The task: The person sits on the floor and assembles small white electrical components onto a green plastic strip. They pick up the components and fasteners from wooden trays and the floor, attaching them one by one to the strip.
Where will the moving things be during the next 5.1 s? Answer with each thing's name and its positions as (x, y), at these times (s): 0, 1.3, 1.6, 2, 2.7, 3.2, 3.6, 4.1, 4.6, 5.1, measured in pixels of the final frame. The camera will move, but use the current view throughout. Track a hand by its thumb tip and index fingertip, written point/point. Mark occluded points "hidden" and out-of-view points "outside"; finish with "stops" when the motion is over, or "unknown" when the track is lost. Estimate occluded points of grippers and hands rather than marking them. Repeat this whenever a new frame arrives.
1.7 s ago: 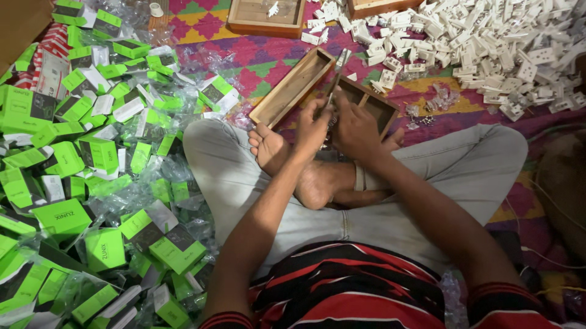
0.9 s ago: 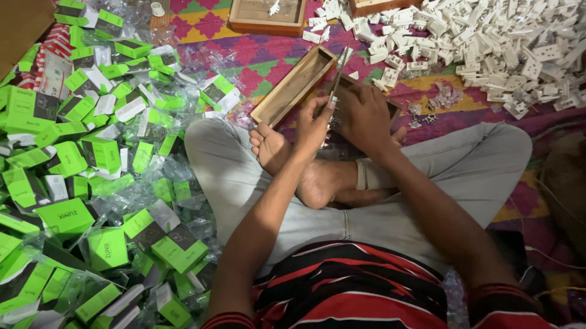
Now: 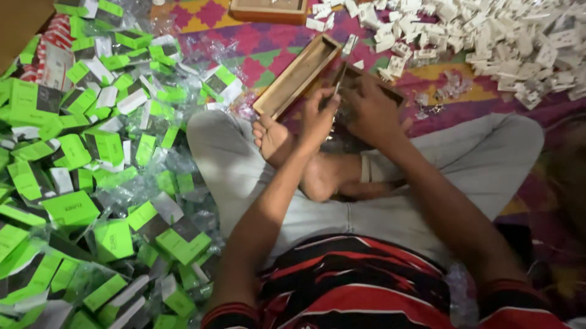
green plastic strip with cutouts: (338, 86) (394, 99) (387, 98) (371, 86) (361, 93) (354, 98) stops
white socket module: (396, 67) hidden hidden hidden hidden (437, 48) (362, 93) (361, 95) (365, 101) (362, 100)
left hand: (338, 101)/(336, 95) (364, 137)/(366, 88) (360, 134)/(359, 88) (352, 123)/(344, 79) (343, 127)/(337, 84) (339, 130)/(338, 85) (339, 130)/(338, 84) (339, 129)/(339, 83) (362, 115)/(344, 75) (360, 103)/(341, 92)
right hand: (345, 113)/(343, 91) (431, 100)/(440, 93) (434, 93)/(440, 90) (450, 84)/(453, 85) (386, 85)/(391, 74) (436, 56)/(452, 44) (370, 92)/(369, 87) (376, 82)/(400, 72) (408, 68)/(411, 64) (408, 67)/(413, 59)

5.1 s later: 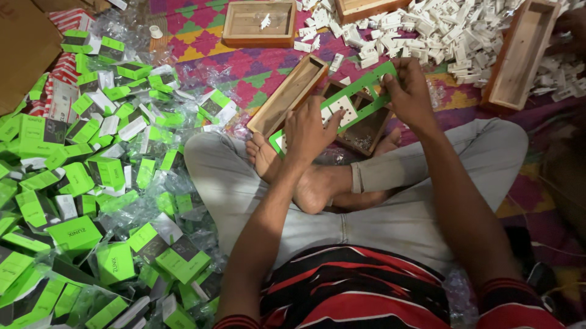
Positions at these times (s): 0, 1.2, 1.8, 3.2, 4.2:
white socket module: (342, 110) (335, 103) (338, 99) (344, 99) (351, 97)
left hand: (342, 113)/(324, 103) (332, 109)/(314, 101) (335, 101)/(315, 92) (342, 104)/(323, 95) (349, 103)/(332, 94)
right hand: (387, 76)/(391, 68) (318, 119)/(315, 108) (333, 119)/(333, 103) (364, 101)/(361, 91) (358, 98)/(363, 91)

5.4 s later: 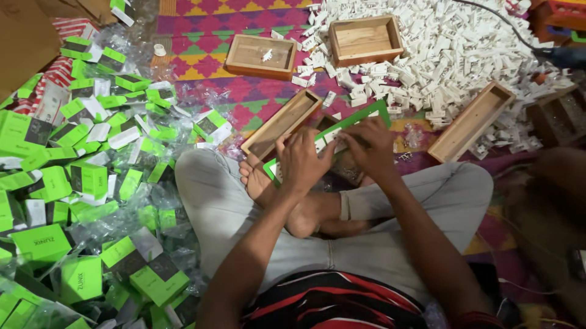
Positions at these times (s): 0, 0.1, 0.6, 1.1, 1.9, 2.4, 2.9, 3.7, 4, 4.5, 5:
green plastic strip with cutouts: (328, 142) (327, 140) (327, 142) (329, 144) (366, 177) (433, 237) (358, 168) (345, 174) (331, 168) (302, 177) (300, 161)
white socket module: (335, 141) (335, 139) (335, 139) (336, 139) (369, 175) (457, 237) (364, 168) (354, 176) (330, 169) (302, 165) (304, 160)
divided wooden screw tray: (341, 154) (341, 154) (341, 154) (341, 154) (341, 154) (341, 154) (341, 154) (341, 154) (341, 154) (349, 154) (370, 154)
left hand: (333, 142)/(317, 135) (334, 141)/(318, 133) (334, 143)/(319, 133) (334, 145)/(322, 135) (342, 189)/(339, 189) (421, 273)/(421, 258) (356, 180)/(349, 167) (359, 168)/(348, 161) (323, 160)/(316, 162) (292, 153)/(302, 157) (290, 152)/(302, 157)
right hand: (345, 136)/(346, 132) (342, 136)/(344, 132) (340, 138)/(341, 135) (336, 141)/(349, 126) (379, 177)/(426, 143) (379, 187)/(424, 149) (367, 178)/(412, 132) (363, 171)/(382, 143) (418, 130)/(414, 129) (366, 155)/(376, 143) (393, 144)/(399, 133)

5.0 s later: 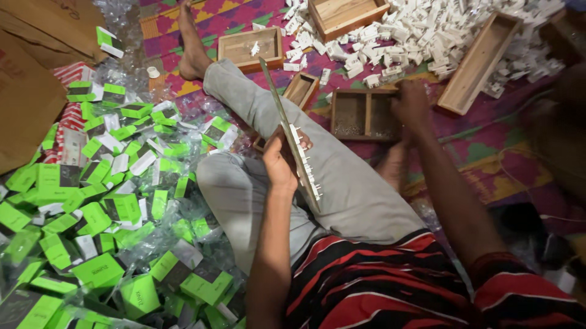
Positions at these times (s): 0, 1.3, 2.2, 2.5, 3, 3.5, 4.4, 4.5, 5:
green plastic strip with cutouts: (291, 139) (318, 124) (318, 128) (314, 131) (311, 134) (312, 132) (307, 132) (307, 133) (312, 134)
white socket module: (295, 137) (314, 119) (314, 124) (310, 126) (308, 132) (309, 131) (304, 130) (303, 132) (308, 130)
left hand: (280, 133)/(292, 135) (301, 116)/(312, 118) (304, 116)/(314, 115) (299, 120)/(310, 119) (298, 127)/(309, 122) (298, 127)/(310, 125) (294, 128)/(306, 125) (293, 126)/(305, 123) (298, 126)/(311, 124)
right hand: (394, 99)/(398, 86) (379, 118)/(380, 112) (381, 118)/(384, 114) (377, 110)/(384, 101) (380, 118)/(378, 115) (380, 115)/(377, 110) (370, 131)/(369, 123) (371, 131)/(369, 126) (375, 132)/(371, 123)

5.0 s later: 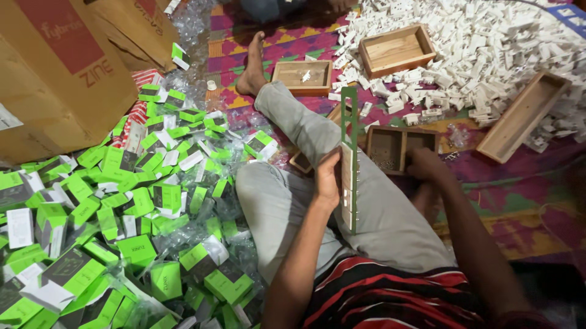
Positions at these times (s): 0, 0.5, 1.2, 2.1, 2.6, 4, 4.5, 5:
green plastic strip with cutouts: (350, 160) (341, 169) (347, 167) (372, 170) (364, 158) stops
white socket module: (347, 156) (342, 156) (350, 167) (375, 175) (365, 155) stops
left hand: (338, 151)/(350, 150) (332, 150)/(343, 153) (338, 162)/(357, 165) (362, 162)/(362, 158) (340, 150)/(365, 154) (350, 149)/(368, 154) (352, 151)/(372, 156) (352, 154)/(373, 154)
right hand: (410, 169)/(407, 161) (409, 165)/(411, 157) (382, 155)/(382, 146) (383, 166)/(382, 163) (378, 161)/(380, 155) (387, 160)/(387, 151) (384, 163)/(385, 151) (380, 168)/(385, 161)

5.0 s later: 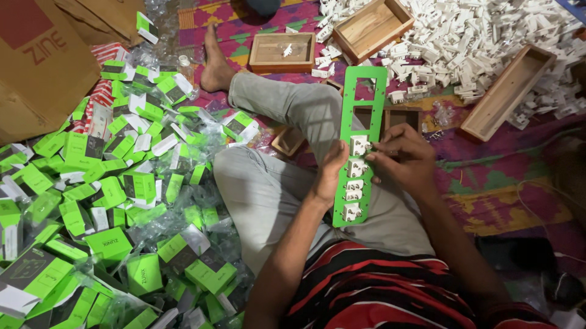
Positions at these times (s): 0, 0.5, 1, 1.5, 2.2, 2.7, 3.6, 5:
white socket module: (359, 145) (356, 144) (354, 146) (357, 145) (357, 146) (369, 145) (358, 148) (368, 136)
left hand: (343, 143)/(365, 142) (341, 141)/(367, 142) (338, 142)/(365, 140) (339, 142)/(367, 142) (363, 170)/(348, 142) (375, 168)/(363, 139) (365, 169)/(352, 144) (370, 157)/(363, 127)
right hand: (373, 157)/(378, 150) (413, 148)/(382, 153) (436, 145)/(387, 139) (400, 144)/(380, 142) (392, 140)/(393, 129) (369, 128)/(368, 124) (419, 142)/(424, 137) (376, 158)/(376, 152)

